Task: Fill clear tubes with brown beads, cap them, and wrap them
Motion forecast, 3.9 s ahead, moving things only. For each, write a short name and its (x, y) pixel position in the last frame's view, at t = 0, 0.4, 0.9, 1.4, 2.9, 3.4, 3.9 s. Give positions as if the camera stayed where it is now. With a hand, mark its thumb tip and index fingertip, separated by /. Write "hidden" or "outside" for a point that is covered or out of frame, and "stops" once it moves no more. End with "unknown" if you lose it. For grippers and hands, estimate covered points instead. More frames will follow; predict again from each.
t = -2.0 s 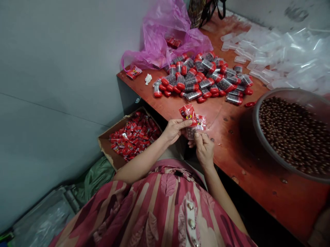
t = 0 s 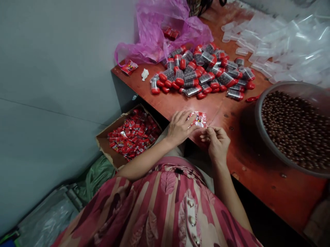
red printed wrapper sleeve: (197, 119) (197, 119) (200, 114) (190, 119) (185, 112) (190, 113) (193, 114)
red-capped tube of brown beads: (235, 95) (235, 95) (235, 95) (235, 90) (194, 128) stops
left hand: (200, 127)/(198, 117) (201, 121)/(204, 119) (199, 118)/(197, 111) (191, 117)/(189, 121) (186, 110)/(184, 115) (192, 114)/(190, 117) (198, 120)/(198, 122)
right hand: (210, 128)/(208, 130) (214, 124)/(212, 126) (206, 115)/(209, 110) (231, 87)/(239, 89) (191, 131)/(201, 125) (190, 131)/(200, 125) (192, 130)/(203, 126)

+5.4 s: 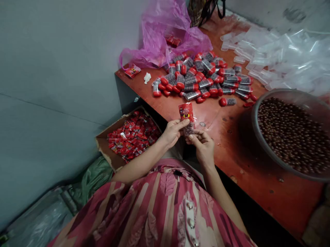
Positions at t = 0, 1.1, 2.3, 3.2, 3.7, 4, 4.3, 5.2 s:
red printed wrapper sleeve: hidden (190, 123) (186, 119) (181, 117) (187, 113) (188, 114) (190, 112) (186, 113)
red-capped tube of brown beads: (227, 102) (227, 102) (227, 100) (189, 128) (192, 128) (191, 128) (192, 126) (190, 128)
left hand: (189, 119)/(190, 122) (190, 124)/(191, 119) (188, 117)/(186, 121) (176, 110)/(177, 115) (189, 115)/(188, 120) (193, 119)/(192, 122) stops
right hand: (191, 136)/(193, 131) (205, 126)/(205, 129) (230, 96)/(234, 97) (193, 135)/(189, 140) (193, 133)/(190, 139) stops

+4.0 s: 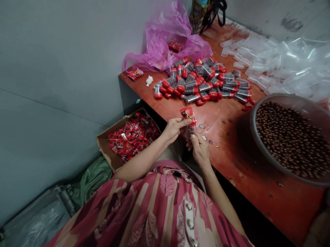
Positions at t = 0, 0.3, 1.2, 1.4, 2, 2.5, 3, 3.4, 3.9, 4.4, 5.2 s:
red printed wrapper sleeve: (188, 115) (189, 114) (186, 115) (188, 118) (187, 117) (187, 118) (185, 120) (186, 121) (185, 126) hidden hidden
red-capped tube of brown beads: (190, 129) (191, 128) (189, 129) (190, 132) (189, 131) (189, 131) (187, 133) (186, 133) (184, 135) hidden hidden
left hand: (192, 120)/(191, 124) (193, 120)/(192, 123) (192, 122)/(193, 125) (192, 128)/(194, 130) (190, 129)/(194, 132) (191, 127)/(190, 136) (190, 128)/(194, 131) (186, 126)/(187, 134) (186, 132)/(185, 138) (185, 133)/(185, 125) (190, 126)/(190, 121)
right hand: (192, 135)/(189, 141) (192, 134)/(190, 141) (191, 135)/(190, 142) (193, 136)/(188, 142) (193, 136)/(187, 143) (194, 134)/(188, 141) (191, 137)/(187, 144) (191, 137)/(187, 145) (185, 136)/(187, 142) (203, 132)/(200, 138) (194, 123)/(197, 117)

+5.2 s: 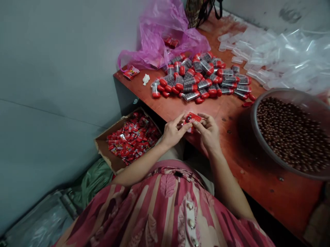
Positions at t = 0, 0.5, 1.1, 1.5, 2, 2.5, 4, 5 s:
red printed wrapper sleeve: (193, 121) (175, 121) (175, 113) (182, 114) (184, 115) (187, 117) (189, 121) hidden
red-capped tube of brown beads: (192, 96) (189, 110) (184, 129) (193, 133) (191, 131) (192, 130) (191, 134) hidden
left hand: (191, 125)/(190, 120) (177, 119)/(175, 125) (177, 111)/(178, 116) (184, 112)/(184, 117) (185, 113)/(186, 120) (193, 120)/(191, 125) (194, 129)/(193, 134) (189, 122)/(191, 118)

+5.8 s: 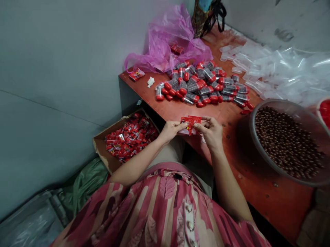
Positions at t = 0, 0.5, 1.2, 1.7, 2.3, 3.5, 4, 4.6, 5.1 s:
red printed wrapper sleeve: (188, 125) (175, 124) (171, 118) (170, 119) (176, 116) (179, 116) (182, 117) (181, 123) (180, 120)
red-capped tube of brown beads: (191, 99) (191, 95) (207, 118) (205, 114) (185, 130) (187, 130) (188, 130) (188, 134) (186, 132)
left hand: (188, 124)/(185, 131) (176, 122)/(175, 128) (171, 114)/(171, 117) (170, 114)/(171, 116) (176, 114)/(178, 118) (182, 115)/(181, 123) (189, 124)/(188, 128) (191, 130)/(190, 132) (187, 125)/(185, 125)
right hand: (194, 124)/(200, 119) (190, 97)/(191, 96) (203, 116)/(214, 113) (201, 115)/(207, 114) (184, 130)/(185, 131) (187, 130)/(187, 131) (187, 132)/(187, 133) (188, 136)/(188, 139) (185, 136)/(185, 136)

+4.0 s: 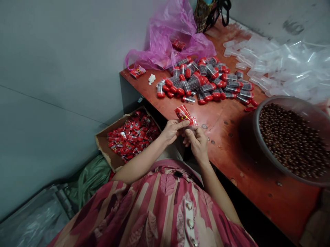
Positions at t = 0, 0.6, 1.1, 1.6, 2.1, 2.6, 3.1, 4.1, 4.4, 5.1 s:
red printed wrapper sleeve: (183, 115) (182, 121) (182, 118) (183, 118) (184, 118) (179, 116) (177, 117) (175, 120) (181, 125) hidden
red-capped tube of brown beads: (189, 128) (189, 131) (188, 130) (189, 130) (189, 131) (185, 129) (182, 129) (181, 131) (183, 134) hidden
left hand: (190, 122)/(189, 126) (192, 128)/(191, 129) (187, 123)/(186, 123) (191, 125)/(188, 126) (191, 127)/(191, 132) (188, 122)/(184, 127) (184, 121)/(184, 126) (186, 125)/(188, 126) (189, 133)/(189, 137) (153, 128)/(164, 125)
right hand: (188, 130)/(188, 131) (189, 134)/(189, 137) (186, 134)/(185, 133) (186, 135)/(186, 133) (187, 134)/(186, 136) (186, 136)/(187, 130) (185, 136)/(187, 131) (183, 141)/(185, 133) (186, 138)/(190, 136) (187, 133)/(192, 130)

